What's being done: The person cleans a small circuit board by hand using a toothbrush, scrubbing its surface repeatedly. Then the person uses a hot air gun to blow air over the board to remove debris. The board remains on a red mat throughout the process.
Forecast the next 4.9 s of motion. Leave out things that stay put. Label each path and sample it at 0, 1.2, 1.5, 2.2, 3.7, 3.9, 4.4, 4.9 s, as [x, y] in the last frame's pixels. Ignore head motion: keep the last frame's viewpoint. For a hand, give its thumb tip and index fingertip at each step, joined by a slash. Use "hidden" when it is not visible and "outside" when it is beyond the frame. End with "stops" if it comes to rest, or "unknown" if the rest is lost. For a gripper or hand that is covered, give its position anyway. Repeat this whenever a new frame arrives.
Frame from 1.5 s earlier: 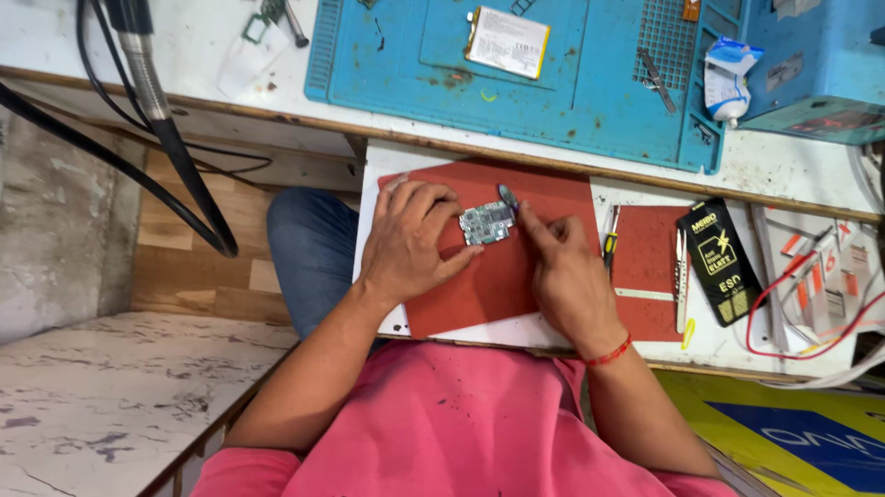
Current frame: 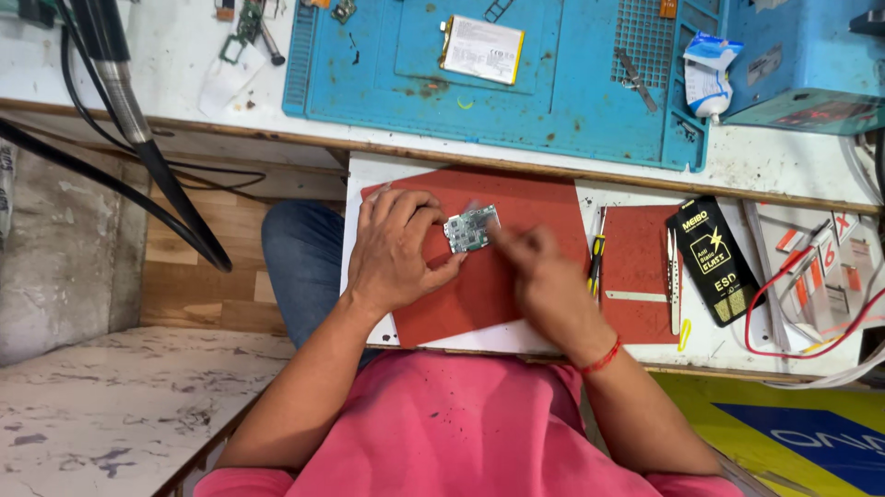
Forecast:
purple and teal toothbrush: [487, 225] [469, 241] [486, 220] [478, 235] [488, 233] [478, 239] stops
small green circuit board: [470, 229] [477, 224] [474, 228] [475, 223] [490, 221] [487, 226] stops

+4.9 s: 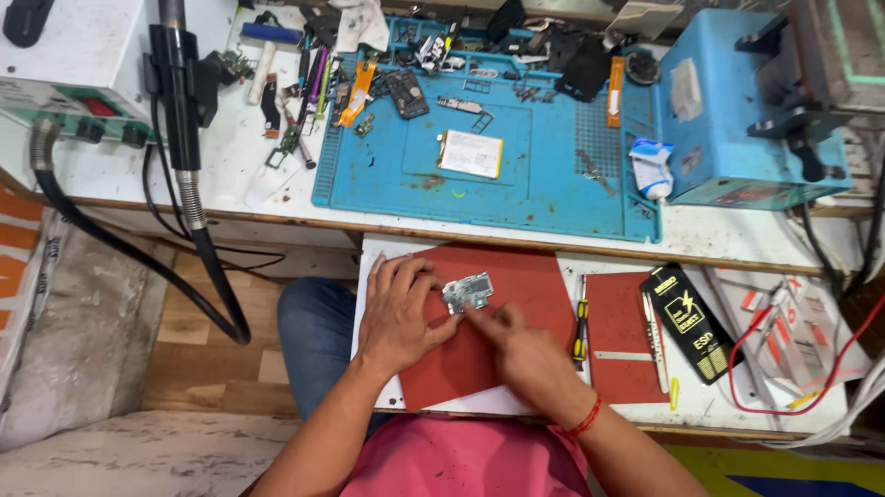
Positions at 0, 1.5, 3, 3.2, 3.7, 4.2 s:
purple and teal toothbrush: [463, 302] [473, 295] [484, 278] [477, 283] [482, 277] [485, 275]

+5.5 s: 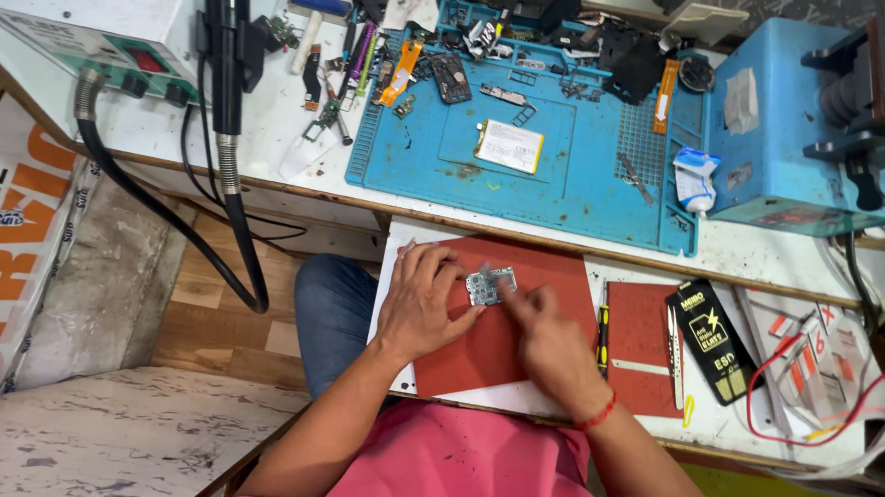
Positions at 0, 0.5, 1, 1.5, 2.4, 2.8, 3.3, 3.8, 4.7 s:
purple and teal toothbrush: [495, 282] [493, 290] [491, 294] [495, 293] [512, 273] [486, 293] [498, 290] [498, 298] [497, 280]
right hand: [533, 323]/[501, 279] [537, 326]/[504, 285] [538, 327]/[508, 287] [538, 329]/[509, 287] [534, 331]/[510, 294] [525, 328]/[494, 291] [532, 332]/[504, 294] [531, 327]/[503, 287] [534, 330]/[505, 284]

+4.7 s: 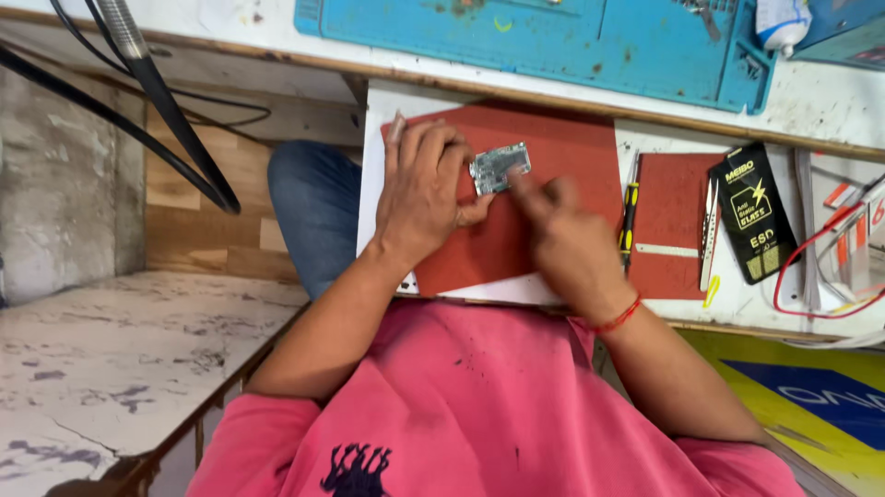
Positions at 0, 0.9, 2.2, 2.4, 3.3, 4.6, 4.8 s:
purple and teal toothbrush: [509, 174] [516, 156] [604, 174] [596, 186] [609, 196] stops
black hot air gun: [113, 8] [113, 8] [113, 8] outside [447, 247] [386, 248] [383, 248]
left hand: [487, 208]/[468, 159] [485, 208]/[469, 161] outside outside [463, 286]/[434, 207] [413, 237]/[407, 206] [415, 234]/[408, 204]
right hand: [551, 232]/[518, 178] [547, 217]/[514, 171] [602, 197]/[606, 167] [595, 199]/[604, 166] [485, 235]/[476, 206] [520, 189]/[506, 154] [521, 189]/[507, 154]

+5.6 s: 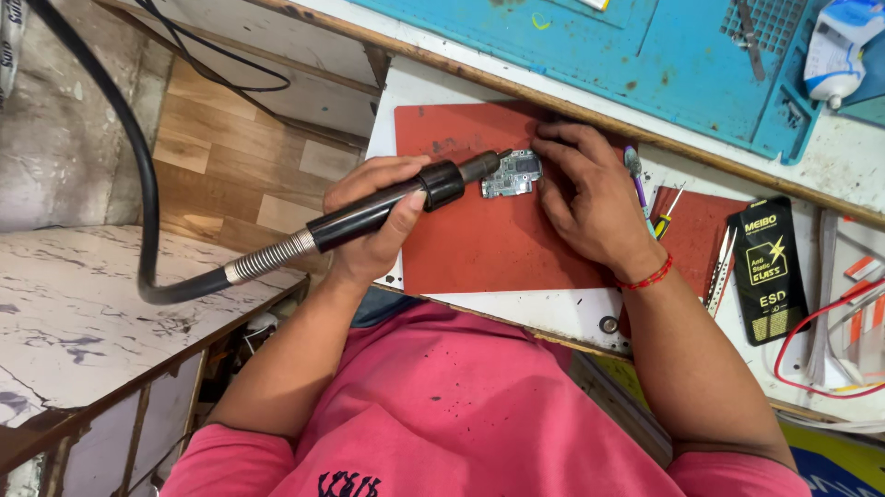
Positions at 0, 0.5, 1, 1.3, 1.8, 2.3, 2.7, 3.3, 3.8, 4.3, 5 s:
black hot air gun: [387, 207] [369, 228] [366, 222] [357, 209] [373, 212] [389, 221] [385, 210] [376, 189] [388, 212] [395, 200] [389, 210]
left hand: [427, 204]/[427, 174] [404, 218]/[400, 185] [397, 207]/[394, 178] [399, 210]/[396, 180] [413, 212]/[411, 179] [422, 214]/[419, 176] [416, 202]/[416, 169] [412, 194]/[415, 164] [416, 204]/[416, 175] stops

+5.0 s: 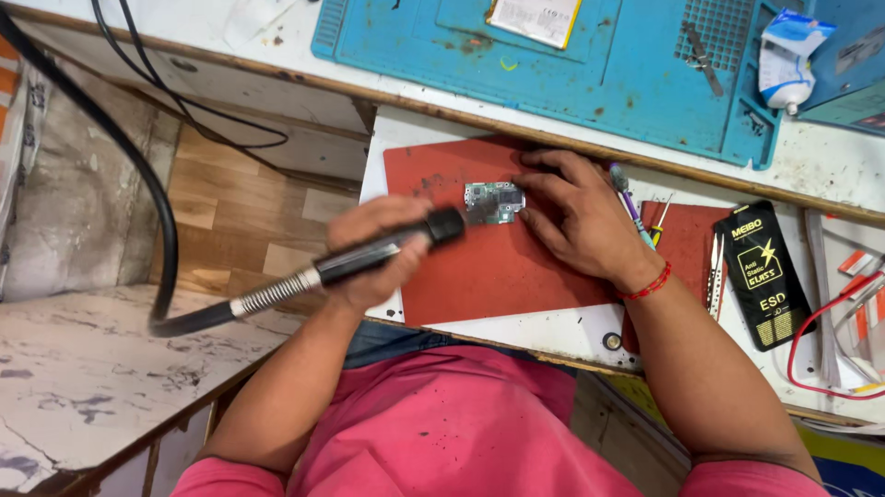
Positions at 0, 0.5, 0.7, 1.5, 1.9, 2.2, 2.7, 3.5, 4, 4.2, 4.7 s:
black hot air gun: [393, 247] [370, 225] [380, 230] [391, 236] [381, 228] [395, 250] [386, 252] [396, 248] [399, 266] [398, 256] [397, 250]
left hand: [418, 233]/[418, 206] [407, 227]/[406, 203] [415, 227]/[413, 203] [424, 234]/[419, 203] [423, 236]/[420, 205] [421, 242]/[418, 207] [422, 236]/[420, 209] [428, 243]/[425, 213] [430, 251]/[430, 224] [429, 246]/[425, 218] [429, 241]/[425, 206]
right hand: [527, 213]/[517, 178] [528, 213]/[520, 174] [519, 230]/[516, 174] [529, 220]/[521, 171] [536, 211]/[524, 172] [535, 209]/[521, 171] [533, 213]/[522, 174] [537, 209]/[524, 170] stops

